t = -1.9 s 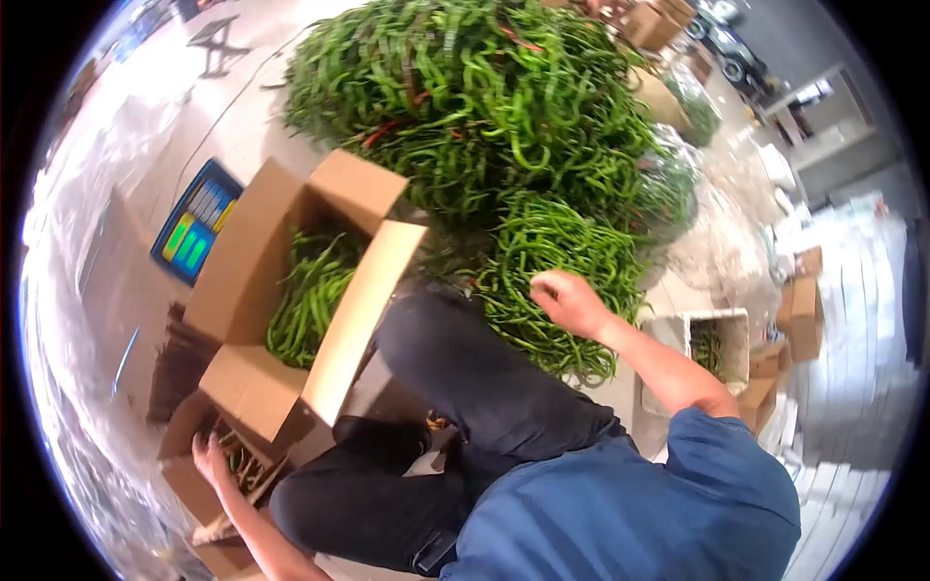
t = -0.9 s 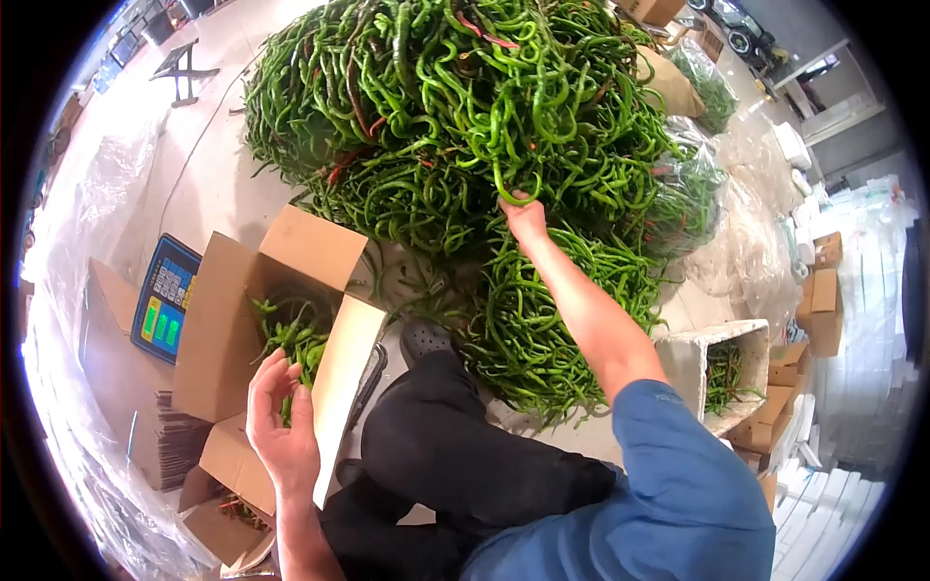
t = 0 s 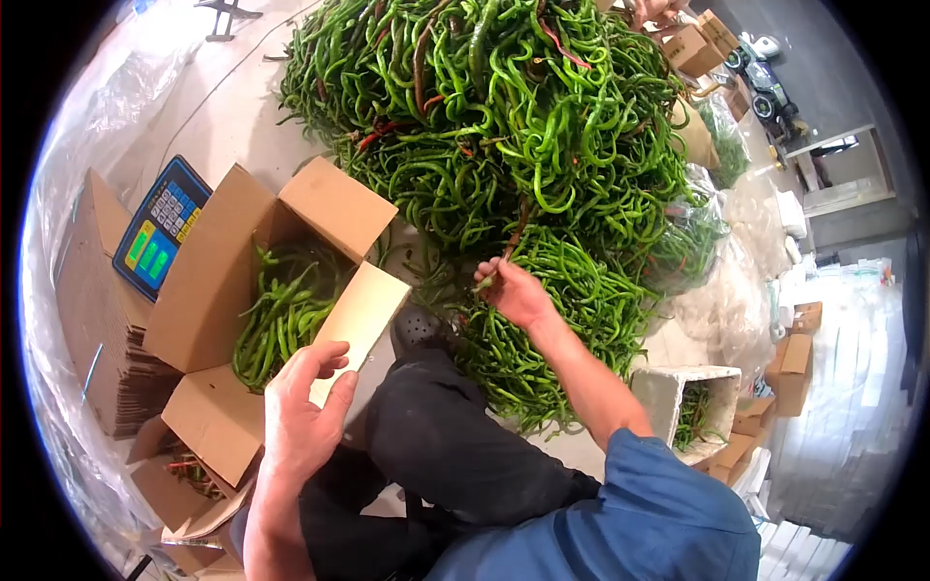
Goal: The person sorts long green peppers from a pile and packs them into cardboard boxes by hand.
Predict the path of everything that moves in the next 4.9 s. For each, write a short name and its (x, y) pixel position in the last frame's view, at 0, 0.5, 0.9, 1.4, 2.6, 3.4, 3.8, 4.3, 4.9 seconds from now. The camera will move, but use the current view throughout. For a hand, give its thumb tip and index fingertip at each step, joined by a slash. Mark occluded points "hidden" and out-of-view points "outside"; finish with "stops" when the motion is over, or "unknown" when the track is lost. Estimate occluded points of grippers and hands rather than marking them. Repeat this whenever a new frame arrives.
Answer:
curved reddish-brown pepper: (510, 247) (545, 281) (511, 295) (296, 335) (309, 369) (368, 376) (394, 375) (401, 363) (392, 365)
thin brownish-green pepper: hidden hidden hidden hidden (538, 238) (642, 328) hidden hidden hidden
left hand: (349, 378)/(341, 349) (370, 390)/(366, 363) (431, 382)/(417, 344) (351, 324)/(358, 310) (369, 361)/(377, 345) (415, 372)/(419, 350) (420, 375)/(419, 352) (414, 363)/(414, 341) (392, 364)/(387, 342)
right hand: (502, 262)/(493, 261) (490, 331)/(494, 327) (470, 352)/(475, 338) (474, 272)/(484, 261) (535, 245)/(531, 238) (680, 365)/(676, 355) (721, 431)/(722, 433) (676, 396)/(679, 388) (625, 364)/(623, 360)

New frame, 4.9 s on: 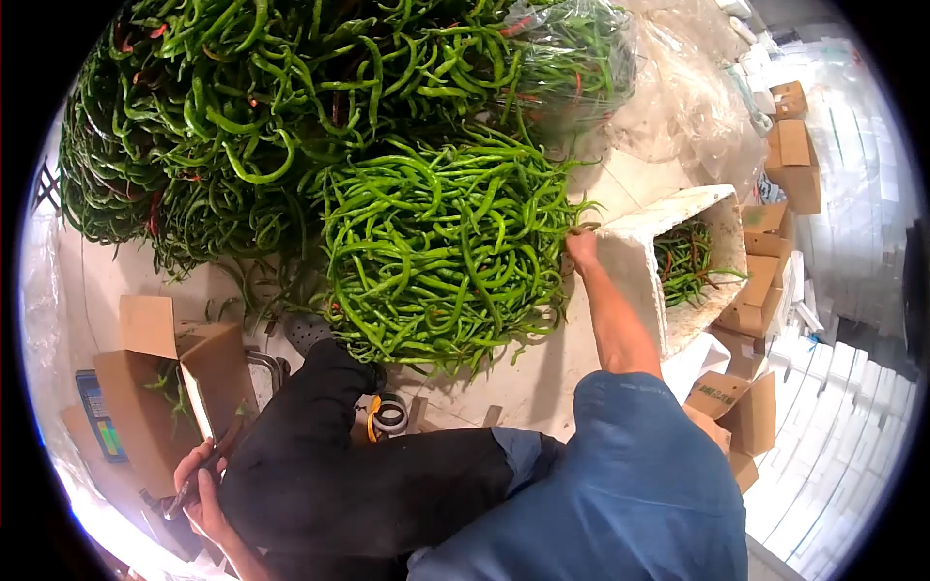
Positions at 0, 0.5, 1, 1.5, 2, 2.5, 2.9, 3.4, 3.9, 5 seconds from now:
curved reddish-brown pepper: (203, 469) (196, 461) (199, 472) (196, 478) (196, 481) (195, 498) (162, 526) (202, 564) stops
small withered pepper: (584, 228) (687, 248) hidden hidden hidden hidden hidden hidden hidden hidden
slender light green pepper: (568, 212) (568, 212) (564, 212) (554, 244) (724, 209) hidden hidden hidden hidden hidden
left hand: (199, 473)/(193, 451) (195, 455)/(193, 432) (194, 474)/(191, 454) (193, 474)/(190, 456) (192, 476)/(189, 458) (194, 489)/(189, 472) (156, 543)/(143, 522) (196, 569)/(189, 554) (192, 566)/(185, 551) (189, 565)/(180, 549)
right hand: (567, 235)/(564, 230) (674, 251)/(681, 239) (564, 233)/(565, 224) (621, 286)/(618, 293) (739, 254)/(740, 251) (484, 340)/(494, 276) (487, 299)/(475, 251) (469, 340)/(469, 331) (434, 314)/(447, 311) (462, 319)/(471, 315)

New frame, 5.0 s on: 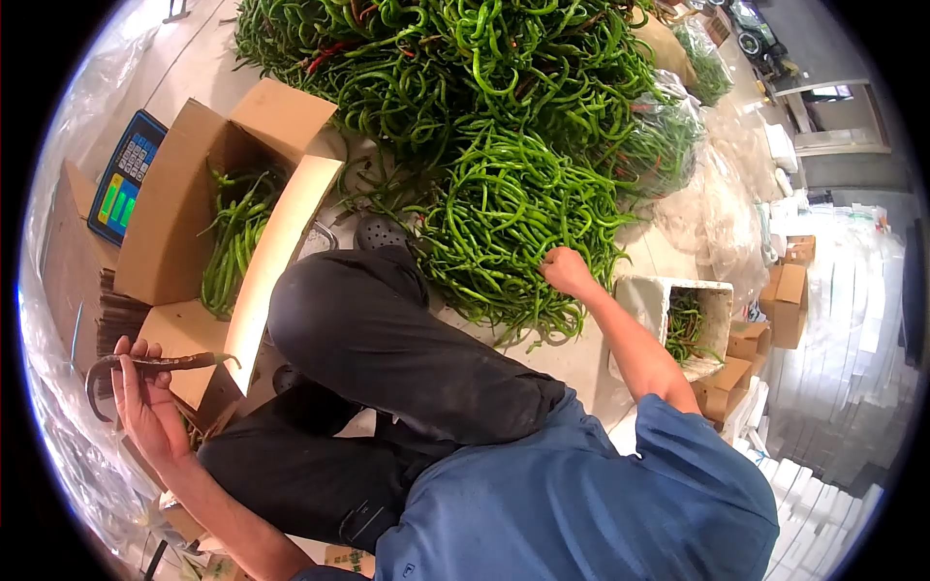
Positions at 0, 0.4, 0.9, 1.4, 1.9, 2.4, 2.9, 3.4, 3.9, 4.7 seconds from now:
curved reddish-brown pepper: (142, 365) (143, 363) (124, 377) (135, 469) hidden hidden hidden hidden hidden hidden
left hand: (123, 361)/(125, 337) (122, 361)/(124, 335) (107, 386)/(108, 359) (126, 478)/(123, 467) (151, 443)/(161, 442) (86, 379)/(83, 357) (215, 262)/(214, 244) (201, 270)/(207, 249) (191, 285)/(194, 263) (227, 288)/(231, 266)
right hand: (546, 265)/(549, 269) (547, 281)/(547, 286) (691, 328)/(693, 330) (535, 321)/(537, 320) (564, 322)/(564, 324) (534, 314)/(552, 277) (530, 253)/(546, 210) (523, 250)/(541, 199) (501, 190)/(499, 176) (569, 250)/(574, 242)

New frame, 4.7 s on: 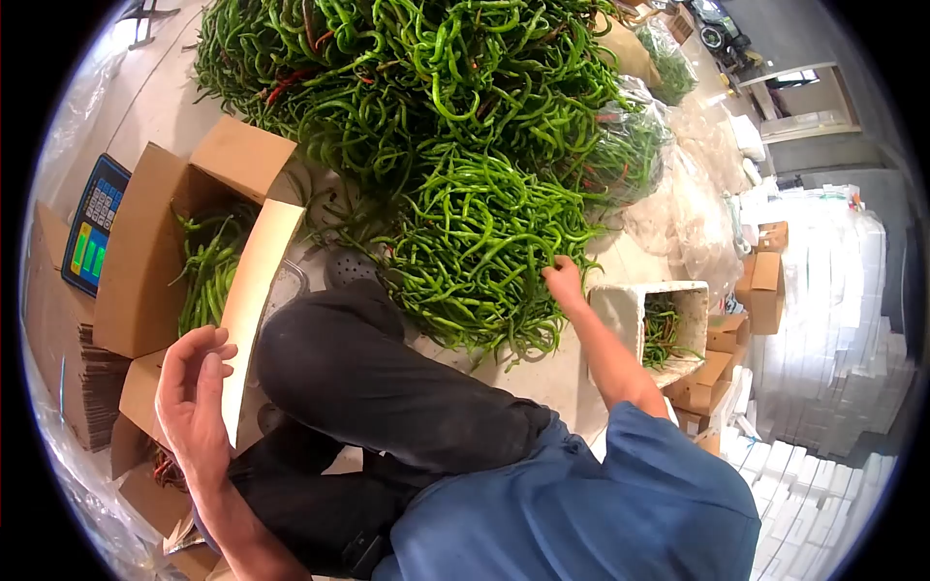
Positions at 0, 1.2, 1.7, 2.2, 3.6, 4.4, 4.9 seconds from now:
bunch of long green peppers: hidden (517, 243) (514, 244) (511, 239) (578, 245) (621, 198) (559, 122)
left hand: (209, 356)/(210, 331) (167, 345)/(169, 328) (175, 340)/(176, 324) (182, 336)/(183, 320) (179, 333)/(185, 314) (180, 369)/(185, 345) (182, 383)/(186, 362)
right hand: (542, 269)/(546, 260) (523, 268)/(524, 236) (520, 268)/(520, 234) (518, 261)/(521, 229) (588, 260)/(583, 226) (614, 196)/(609, 153) (602, 51)/outside

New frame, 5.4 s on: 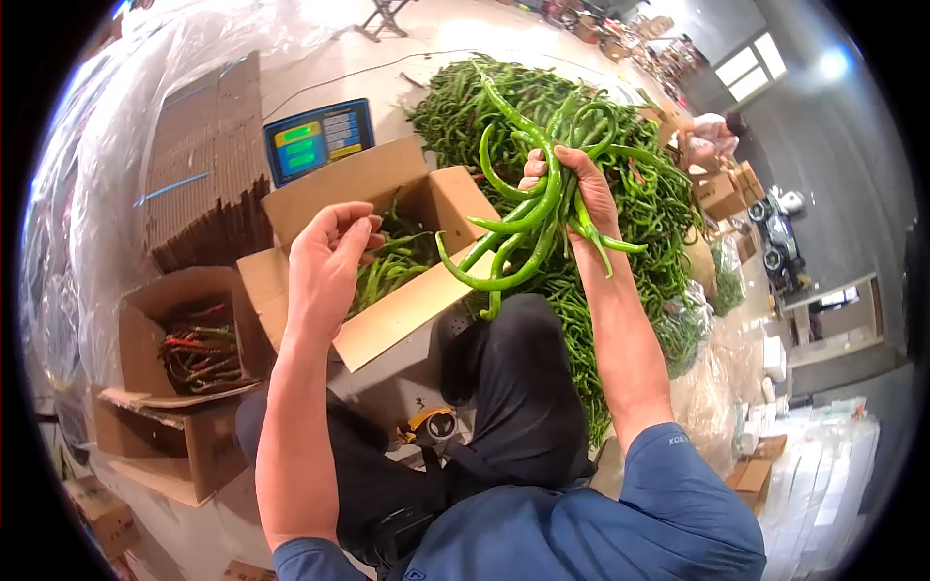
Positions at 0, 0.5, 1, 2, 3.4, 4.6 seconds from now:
bunch of long green peppers: (548, 193) (445, 171) (434, 162) (421, 160) (457, 150) (423, 174)
long straight green pepper: hidden hidden (406, 197) (381, 204) (360, 211) (223, 140)
left hand: (364, 222)/(371, 210) (376, 224)/(382, 209) (385, 229)/(392, 215) (358, 233)/(362, 225) (306, 249)/(312, 232) (282, 189)/(278, 186)
right hand: (564, 146)/(542, 150) (455, 136)/(428, 115) (436, 146)/(408, 124) (419, 143)/(408, 122) (453, 152)/(433, 106) (419, 197)/(399, 151)

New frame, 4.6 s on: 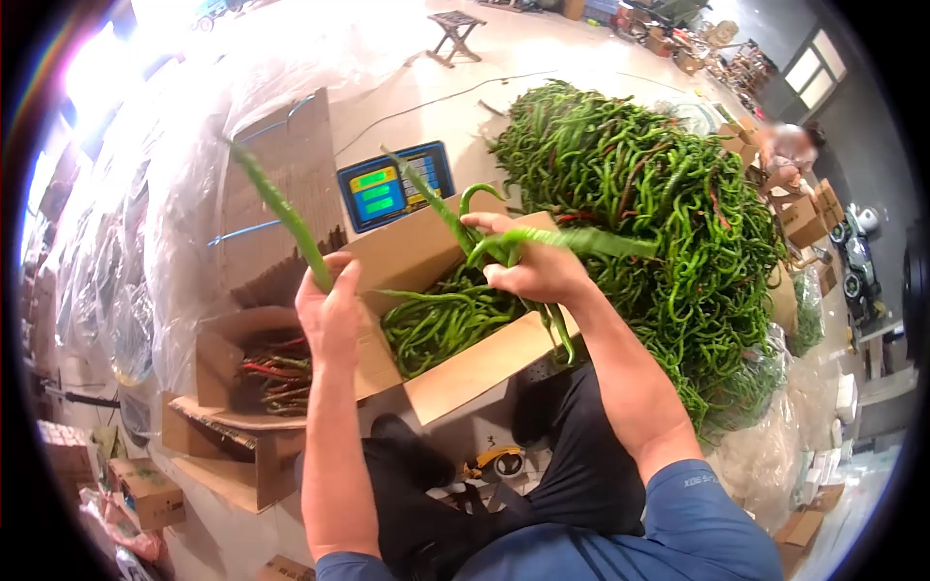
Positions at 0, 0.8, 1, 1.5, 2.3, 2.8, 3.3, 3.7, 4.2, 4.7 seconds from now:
bunch of long green peppers: (497, 248) (423, 315) (426, 307) (437, 304) (444, 278) (454, 257) (494, 222) (461, 248) (453, 288) (451, 294)
long straight green pepper: (286, 215) (306, 229) (265, 255) (274, 267) (201, 331) (226, 309) (225, 313) (225, 314) (230, 311) (234, 307)
long green pepper with hooked tip: hidden (378, 292) (377, 278) (385, 276) (277, 319) (313, 324) (313, 331) (311, 334) (315, 330) (317, 326)
left hand: (351, 263)/(348, 260) (357, 272)/(353, 263) (342, 274)/(336, 257) (345, 273)/(338, 255) (206, 303)/(209, 290) (238, 287)/(243, 275) (234, 293)/(240, 279) (237, 293)/(240, 276) (238, 291)/(244, 274) (245, 286)/(251, 268)
right hand: (493, 273)/(471, 223) (432, 315)/(415, 288) (437, 301)/(427, 286) (445, 298)/(442, 288) (462, 281)/(444, 275) (455, 253)/(448, 255) (488, 213)/(462, 204) (480, 259)/(469, 243) (489, 284)/(478, 269) (426, 364)/(424, 357)

